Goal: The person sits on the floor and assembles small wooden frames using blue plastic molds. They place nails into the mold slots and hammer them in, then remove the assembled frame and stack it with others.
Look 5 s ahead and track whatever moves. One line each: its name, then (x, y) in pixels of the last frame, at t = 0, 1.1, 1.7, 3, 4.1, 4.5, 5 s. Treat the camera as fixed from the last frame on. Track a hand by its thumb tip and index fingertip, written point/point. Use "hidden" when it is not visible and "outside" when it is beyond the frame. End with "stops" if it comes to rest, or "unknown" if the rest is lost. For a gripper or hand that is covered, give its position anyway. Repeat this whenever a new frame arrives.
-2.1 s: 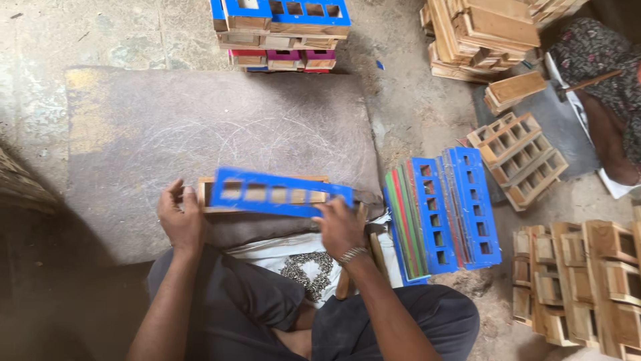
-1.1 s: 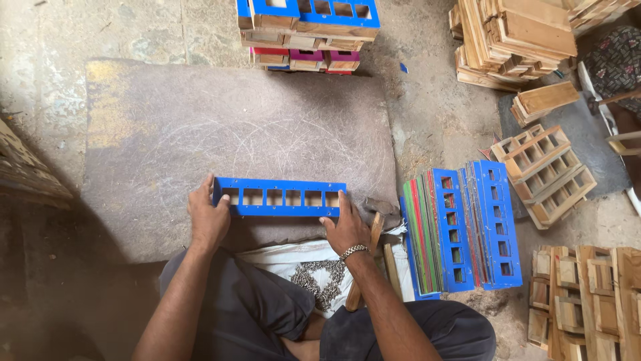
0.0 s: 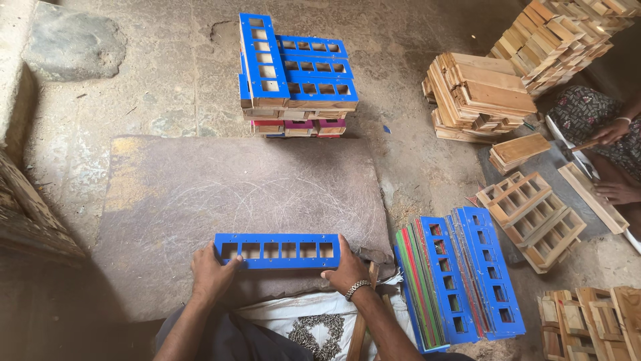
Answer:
long wooden box frame: (277, 254) (276, 265) (277, 255) (265, 257) stops
ball-peen hammer with wooden handle: (368, 296) (368, 296) (368, 296) (369, 301) (362, 296) (360, 290) (358, 282)
left hand: (240, 264)/(219, 249) (221, 281)/(222, 246) (231, 266)/(217, 258) outside/(330, 360) (316, 337)/(315, 336) (299, 259)/(305, 259) (312, 235)/(313, 233)
right hand: (323, 280)/(343, 236) (329, 273)/(317, 233) (326, 274)/(353, 236) (346, 326)/(372, 308) (340, 320)/(354, 309) (339, 317)/(351, 307) (337, 310)/(342, 304)

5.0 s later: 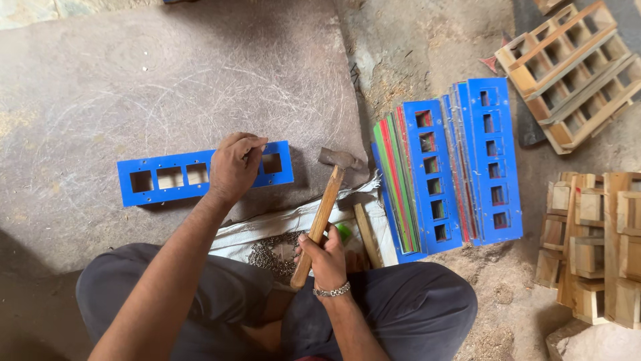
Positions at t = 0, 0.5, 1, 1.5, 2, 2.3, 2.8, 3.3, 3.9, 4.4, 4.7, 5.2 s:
blue panel with six square holes: (205, 173) (205, 173) (206, 174) (203, 172) (204, 172) (204, 172) (207, 169) (206, 168) (202, 168) (209, 179) (197, 193) (227, 176)
long wooden box frame: (202, 176) (202, 176) (203, 176) (201, 174) (202, 174) (203, 175) (206, 172) (205, 172) (201, 171) (207, 181) (199, 199) (229, 181)
ball-peen hammer with wooden handle: (325, 206) (327, 202) (305, 199) (288, 176) (284, 173) (285, 176) (324, 172) (306, 168) (288, 171) (297, 197) (332, 219) (338, 221)
left hand: (261, 146)/(263, 143) (264, 150)/(267, 144) (262, 148)/(265, 140) (262, 149)/(246, 123) (262, 148)/(244, 125) (263, 148)/(243, 126) (249, 146)/(241, 131) (249, 145)/(241, 131) (249, 145)/(240, 132) (254, 153)/(244, 135) (236, 164)/(219, 131) (171, 217)/(167, 151)
right hand: (302, 236)/(310, 225) (318, 220)/(318, 214) (298, 235)/(322, 203) (293, 221)/(305, 185) (295, 221)/(303, 186) (297, 220)/(305, 187) (311, 223)/(330, 204) (301, 210)/(317, 187) (299, 216)/(311, 186) (302, 235)/(315, 203) (323, 236)/(346, 205) (330, 232)/(351, 204)

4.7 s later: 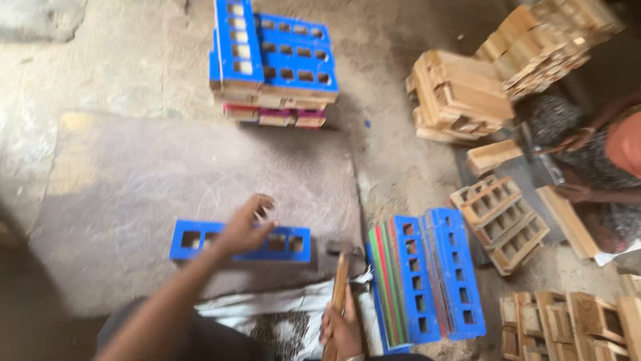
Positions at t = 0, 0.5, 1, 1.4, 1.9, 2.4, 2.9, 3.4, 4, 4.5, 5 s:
blue panel with six square holes: (240, 242) (262, 235) (271, 234) stops
long wooden box frame: (240, 247) (261, 239) (271, 239) stops
ball-peen hammer with wooden handle: (340, 286) (346, 286) (347, 288) (349, 298) (352, 298) (346, 288) (347, 292) (308, 283) (262, 253) (247, 239) (244, 240)
left hand: (277, 224)/(271, 198) (209, 259)/(225, 205) (267, 332)/(281, 304) (287, 348)/(291, 341) (291, 316)/(292, 311) (221, 224)/(225, 218) (226, 216)/(228, 213) (226, 222)/(229, 215) (221, 221)/(214, 203) (221, 220)/(204, 203) (220, 220)/(204, 203)
right hand: (327, 303)/(347, 280) (337, 297)/(353, 278) (337, 298)/(356, 279) (338, 305)/(356, 284) (340, 306)/(359, 286) (335, 299)/(352, 279) (338, 297)/(346, 284) (299, 324)/(321, 289) (259, 294)/(273, 257) (251, 285)/(259, 248) (252, 283)/(259, 246)

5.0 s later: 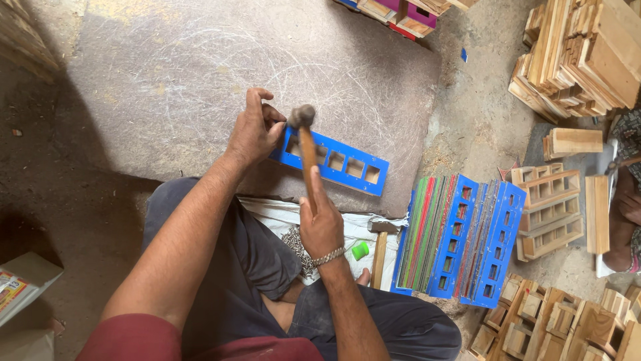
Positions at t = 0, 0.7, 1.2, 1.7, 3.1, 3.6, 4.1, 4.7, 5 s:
blue panel with six square holes: (322, 156) (320, 155) (320, 156) (324, 147) (299, 160) stops
long wooden box frame: (322, 159) (319, 158) (320, 159) (322, 150) (297, 164) stops
ball-peen hammer with wooden handle: (307, 153) (333, 165) (310, 154) (371, 243) (369, 248) (377, 243) (367, 248) stops
left hand: (279, 122)/(269, 97) (270, 118)/(266, 97) (269, 118)/(266, 99) (299, 161)/(319, 117) (323, 232)/(332, 215) (313, 273)/(314, 268) (310, 281)/(308, 271) (316, 270)/(314, 267) (325, 246)/(318, 244)
right hand: (304, 200)/(322, 165) (312, 195)/(329, 166) (305, 193)/(327, 164) (349, 264)/(379, 245) (350, 263)/(377, 245) (351, 257)/(388, 245) (353, 258)/(375, 237) (360, 259)/(375, 238) (361, 258)/(376, 239)

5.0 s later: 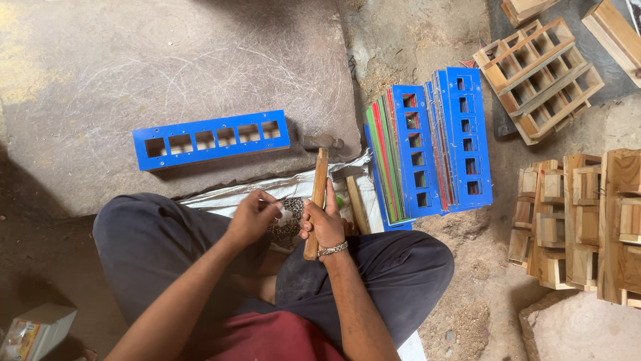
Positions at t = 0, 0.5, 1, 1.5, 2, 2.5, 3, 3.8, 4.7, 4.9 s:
ball-peen hammer with wooden handle: (317, 191) (318, 188) (317, 183) (317, 179) (300, 157) (289, 136) (283, 133) (317, 116) (298, 137) (320, 173)
left hand: (279, 205)/(274, 206) (262, 177)/(265, 177) (258, 113)/(259, 109) (261, 111)/(261, 107) (262, 114)/(264, 111) (258, 112)/(244, 92) (257, 112)/(241, 93) (251, 108)/(237, 93) (250, 109)/(240, 97) (253, 108)/(243, 98)
right hand: (306, 201)/(326, 179) (305, 201)/(325, 178) (305, 197)/(325, 175) (304, 194)/(326, 172) (292, 187)/(309, 155) (287, 175)/(297, 142) (287, 175)/(294, 141) (304, 164)/(324, 135) (292, 176)/(308, 147) (306, 202)/(328, 175)

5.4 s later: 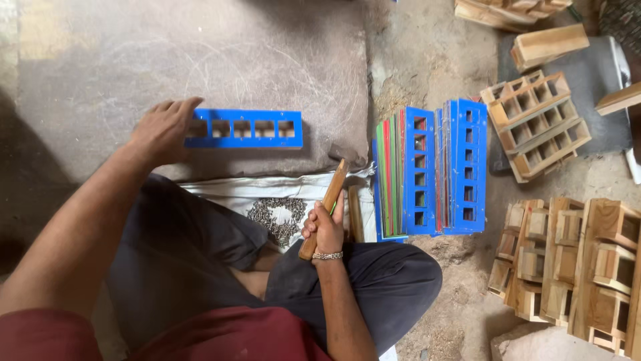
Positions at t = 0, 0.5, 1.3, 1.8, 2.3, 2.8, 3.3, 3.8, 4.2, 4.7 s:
blue panel with six square holes: (229, 128) (261, 132) (261, 132) (261, 132) (261, 132) (262, 130) stops
long wooden box frame: (229, 132) (262, 138) (262, 138) (262, 138) (262, 138) (262, 133) stops
ball-peen hammer with wooden handle: (330, 199) (325, 209) (306, 221) (304, 209) (302, 212) (268, 169) (238, 138) (235, 138) (256, 117) (250, 119)
left hand: (198, 157)/(197, 106) (269, 218)/(272, 210) (275, 228)/(273, 225) (204, 113)/(204, 112) (211, 114)/(210, 111) (214, 116)/(213, 115) (208, 117)/(187, 91) (208, 117)/(186, 91) (197, 114)/(172, 79) (195, 115)/(179, 87)
right hand: (315, 213)/(339, 197) (310, 218)/(335, 201) (293, 235)/(315, 211) (291, 220)/(312, 198) (287, 232)/(310, 205) (261, 213)/(278, 177) (244, 180)/(250, 142) (244, 181)/(250, 143) (254, 171)/(272, 136) (249, 168)/(262, 135)

